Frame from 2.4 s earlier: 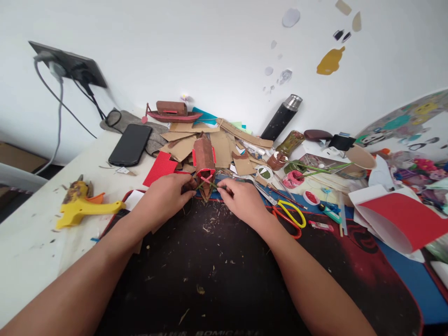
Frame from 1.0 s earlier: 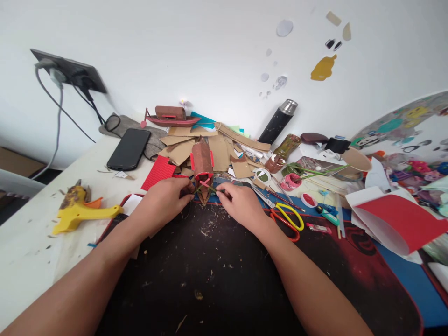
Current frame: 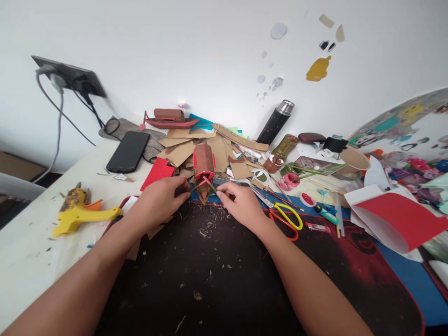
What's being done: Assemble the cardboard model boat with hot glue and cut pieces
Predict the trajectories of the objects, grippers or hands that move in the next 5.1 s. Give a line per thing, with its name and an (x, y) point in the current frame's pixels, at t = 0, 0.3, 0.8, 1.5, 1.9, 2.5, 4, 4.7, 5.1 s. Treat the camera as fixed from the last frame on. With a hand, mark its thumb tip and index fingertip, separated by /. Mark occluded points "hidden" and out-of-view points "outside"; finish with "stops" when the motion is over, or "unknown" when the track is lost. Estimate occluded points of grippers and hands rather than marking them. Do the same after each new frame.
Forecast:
thin green stick with red tip: (197, 186) (197, 181) (199, 177) (201, 176) (201, 176) (202, 177) (218, 167) (245, 161) (240, 160)
thin green stick with red tip: (211, 186) (224, 177) (229, 173) (229, 173) (229, 173) (229, 173) (231, 171) (251, 168) (243, 164)
left hand: (187, 193)/(187, 193) (191, 190)/(189, 191) (197, 188)/(192, 189) (200, 188)/(197, 187) (200, 188)/(197, 187) (201, 188)/(197, 187) (213, 180)/(209, 171) (243, 170)/(244, 169) (238, 166)/(236, 163)
right hand: (219, 193)/(216, 193) (224, 186)/(225, 188) (228, 184)/(228, 186) (229, 185)/(228, 185) (229, 185)/(229, 185) (229, 185)/(228, 186) (230, 183)/(230, 185) (241, 171)/(239, 179) (238, 171)/(238, 178)

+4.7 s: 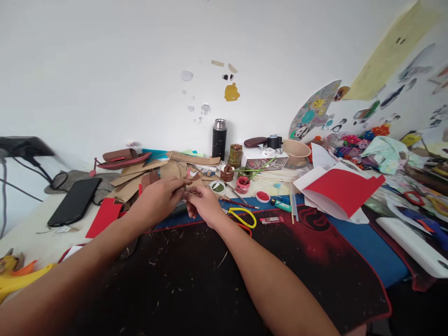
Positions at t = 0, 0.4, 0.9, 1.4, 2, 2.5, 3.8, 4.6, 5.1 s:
small brown cardboard strip: hidden hidden hidden hidden hidden hidden (204, 191) (173, 196) (173, 195)
right hand: (177, 189)/(184, 196) (180, 190)/(183, 196) (176, 203)/(174, 206) (175, 204)/(172, 206) (171, 209)/(169, 209) (169, 212)/(167, 211) (169, 210)/(172, 213) (178, 192)/(179, 195) (182, 185)/(184, 196)

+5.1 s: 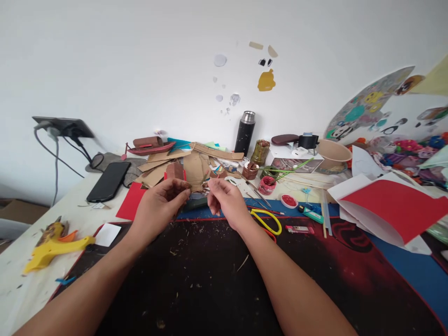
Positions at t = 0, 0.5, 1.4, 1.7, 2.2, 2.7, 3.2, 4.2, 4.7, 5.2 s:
small brown cardboard strip: (198, 189) (198, 189) (198, 189) (197, 191) (194, 194) (196, 189) (197, 193) (198, 191) (197, 194) (166, 179)
left hand: (194, 191)/(189, 191) (192, 182)/(190, 190) (197, 188)/(190, 199) (203, 194)/(196, 200) (199, 193)/(194, 191) (193, 188)/(187, 185) (197, 190)/(193, 189) (199, 193)/(191, 193) (200, 192)/(195, 194) (164, 172)/(160, 174)
right hand: (208, 179)/(208, 190) (206, 181)/(211, 192) (205, 182)/(206, 193) (196, 192)/(200, 198) (197, 192)/(196, 199) (206, 182)/(208, 197) (200, 188)/(205, 200) (206, 182)/(206, 195) (199, 191)/(201, 200) (208, 181)/(212, 200)

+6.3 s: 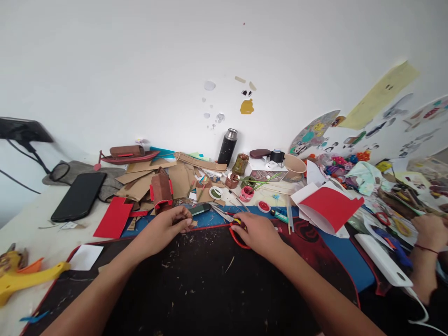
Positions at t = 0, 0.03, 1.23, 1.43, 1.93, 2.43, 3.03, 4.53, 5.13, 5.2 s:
scissors with red and yellow handles: (234, 222) (234, 222) (243, 231) (236, 230) (216, 186) (204, 204) (204, 211) (198, 221) stops
small brown cardboard strip: (193, 223) (193, 222) (217, 243) (212, 225) (176, 190) (177, 194) (178, 195) (180, 202) stops
left hand: (195, 219)/(190, 224) (195, 219)/(190, 224) (217, 237)/(211, 242) (212, 220)/(209, 223) (178, 190)/(174, 195) (180, 193)/(174, 200) (180, 194)/(175, 202) (182, 201)/(176, 209) stops
right hand: (233, 226)/(233, 220) (235, 227)/(235, 220) (241, 242)/(243, 245) (233, 243)/(235, 242) (218, 197)/(211, 192) (207, 213)/(200, 205) (207, 211)/(190, 217) (184, 227)/(189, 230) stops

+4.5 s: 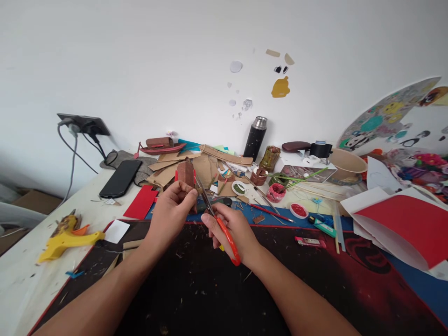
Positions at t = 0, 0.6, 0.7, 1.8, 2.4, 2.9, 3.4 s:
scissors with red and yellow handles: (213, 214) (213, 213) (213, 214) (217, 212) (228, 202) (229, 200) (217, 205)
small brown cardboard strip: (196, 190) (198, 191) (198, 191) (202, 191) (215, 199) (215, 200) (196, 182)
left hand: (199, 190)/(192, 197) (199, 190)/(193, 199) (200, 191)/(193, 199) (204, 190)/(197, 194) (217, 201)/(209, 200) (214, 201)/(210, 200) (194, 184)/(187, 186)
right hand: (198, 218)/(204, 222) (199, 219)/(204, 222) (199, 218)/(204, 223) (204, 212)/(212, 222) (217, 199)/(221, 206) (218, 199)/(222, 206) (212, 207)/(205, 208)

